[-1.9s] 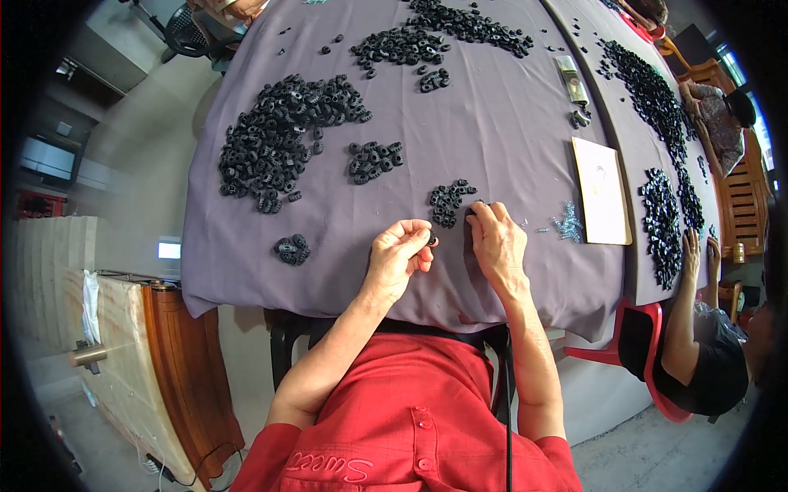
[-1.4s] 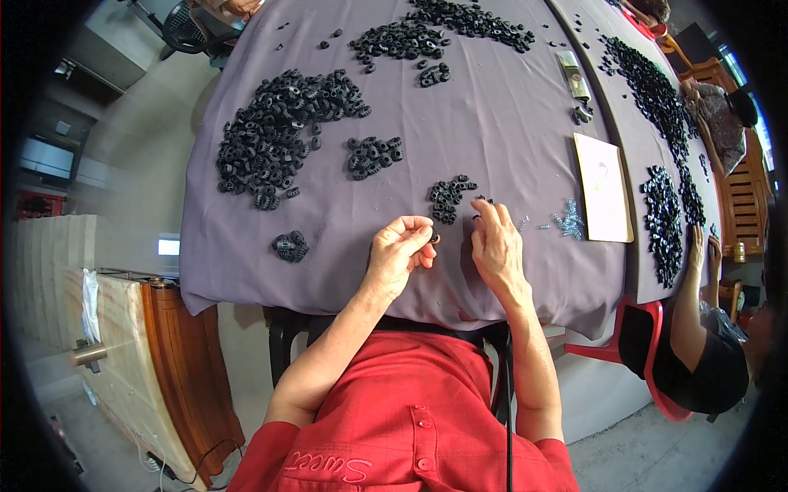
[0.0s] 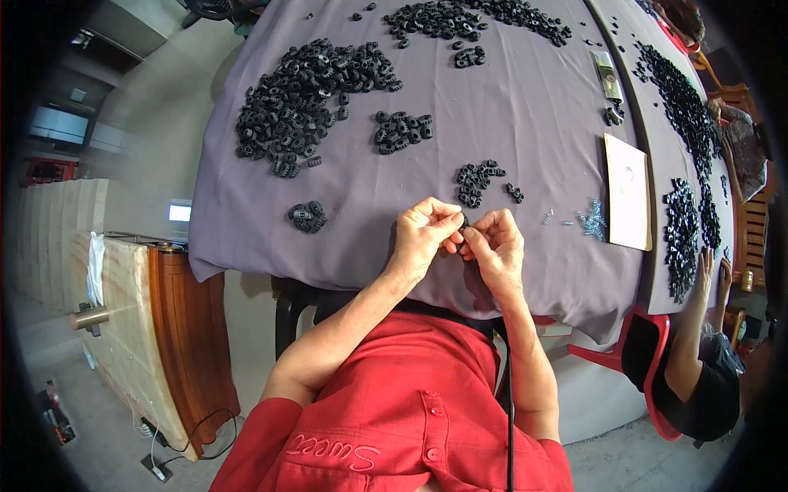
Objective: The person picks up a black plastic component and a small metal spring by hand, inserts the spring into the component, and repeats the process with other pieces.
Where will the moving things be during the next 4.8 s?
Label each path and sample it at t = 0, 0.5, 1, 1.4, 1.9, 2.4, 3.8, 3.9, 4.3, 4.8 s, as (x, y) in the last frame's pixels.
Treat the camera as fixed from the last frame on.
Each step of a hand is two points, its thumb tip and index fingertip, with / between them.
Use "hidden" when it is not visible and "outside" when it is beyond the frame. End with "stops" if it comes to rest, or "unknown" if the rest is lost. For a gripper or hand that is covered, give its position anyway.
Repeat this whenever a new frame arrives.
black plastic ring component: (463, 221) (463, 220) (461, 220) (457, 219) (461, 221) (468, 219) (482, 234) (481, 238) (481, 239) (492, 240)
left hand: (459, 213)/(458, 212) (460, 212)/(459, 213) (455, 211)/(453, 214) (450, 205)/(448, 210) (455, 210)/(459, 207) (462, 207)/(464, 206) (472, 221)/(480, 211) (476, 222)/(483, 211) (474, 223)/(478, 211) (483, 225)/(483, 214)
right hand: (468, 228)/(479, 228) (466, 228)/(474, 227) (465, 227)/(475, 221) (461, 224)/(470, 220) (466, 228)/(471, 223) (473, 226)/(480, 227) (465, 249)/(478, 221) (464, 254)/(478, 223) (465, 253)/(474, 223) (473, 246)/(481, 227)

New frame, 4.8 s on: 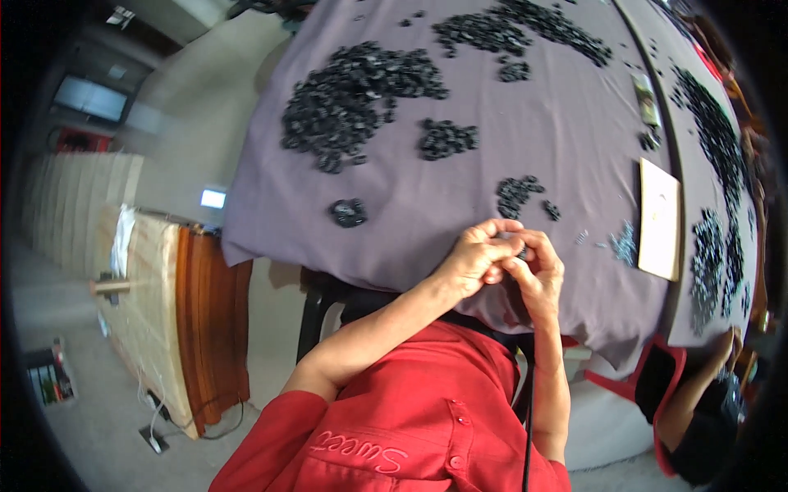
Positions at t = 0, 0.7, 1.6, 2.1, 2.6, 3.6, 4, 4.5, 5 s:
small bunch of black plastic components: (347, 213) (347, 213) (335, 231) (329, 240) hidden hidden hidden hidden hidden
left hand: (517, 239)/(516, 227) (358, 201)/(354, 193) (381, 220)/(365, 218) (349, 218)/(339, 222) (314, 273)/(309, 272) (319, 262)/(316, 254) (322, 275)/(314, 270) (493, 232)/(494, 218) (500, 247)/(500, 219)
right hand: (505, 258)/(514, 240) (521, 251)/(520, 233) (516, 242)/(515, 230) (519, 242)/(519, 226) (521, 237)/(521, 224) (502, 251)/(507, 238) (581, 235)/(588, 231) (580, 237)/(582, 234) (581, 245)/(583, 242)

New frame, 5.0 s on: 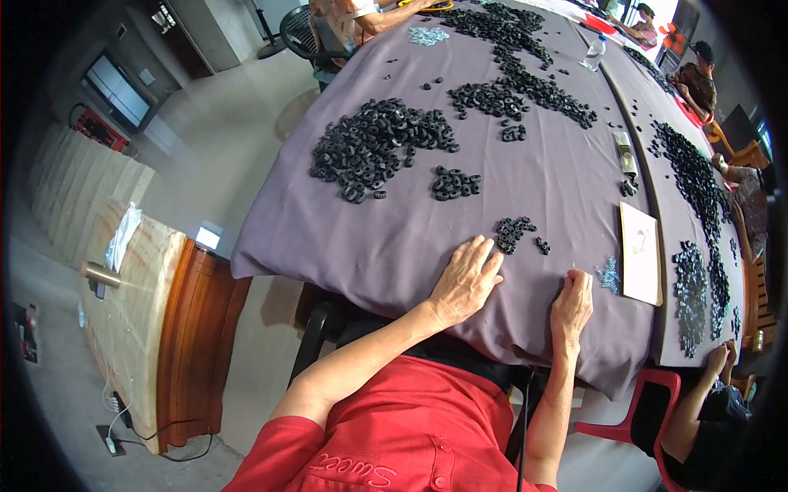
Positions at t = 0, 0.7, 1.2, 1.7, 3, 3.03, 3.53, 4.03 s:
left hand: (498, 279)/(499, 252) (500, 304)/(501, 294) (484, 304)/(499, 291) (487, 309)/(498, 290) (456, 229)/(459, 226) (450, 221)/(453, 218) (407, 167)/(404, 156) (415, 166)/(407, 155)
right hand: (570, 279)/(571, 275) (569, 281)/(571, 270) (570, 285)/(570, 272) (537, 279)/(537, 270) (540, 281)/(537, 275) (540, 281)/(538, 275) (612, 276)/(610, 268) (541, 288)/(536, 284)

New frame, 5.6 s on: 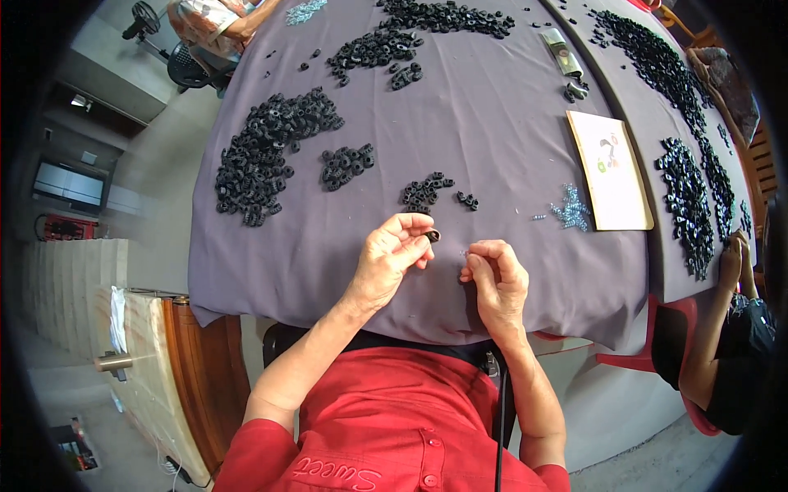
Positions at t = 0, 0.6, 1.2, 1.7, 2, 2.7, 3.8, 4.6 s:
black plastic ring component: (432, 235) (419, 262) (425, 260) (426, 249) (418, 241) (426, 245) (429, 250) (427, 260)
small metal spring: (465, 253) (423, 261) hidden hidden hidden hidden hidden hidden
small black plastic insert: hidden hidden hidden hidden (471, 206) (444, 248) (432, 258) hidden
left hand: (424, 238)/(431, 225) (413, 260)/(424, 250) (413, 253)/(423, 246) (414, 242)/(424, 238) (407, 234)/(415, 231) (414, 238)/(422, 233) (422, 243)/(428, 236) (418, 244)/(420, 227)
right hand: (471, 258)/(470, 254) (434, 267)/(429, 260) (433, 271)/(437, 264) (457, 252)/(467, 243) (476, 207)/(482, 198) (449, 251)/(449, 242) (435, 258)/(443, 258) (427, 271)/(437, 246)

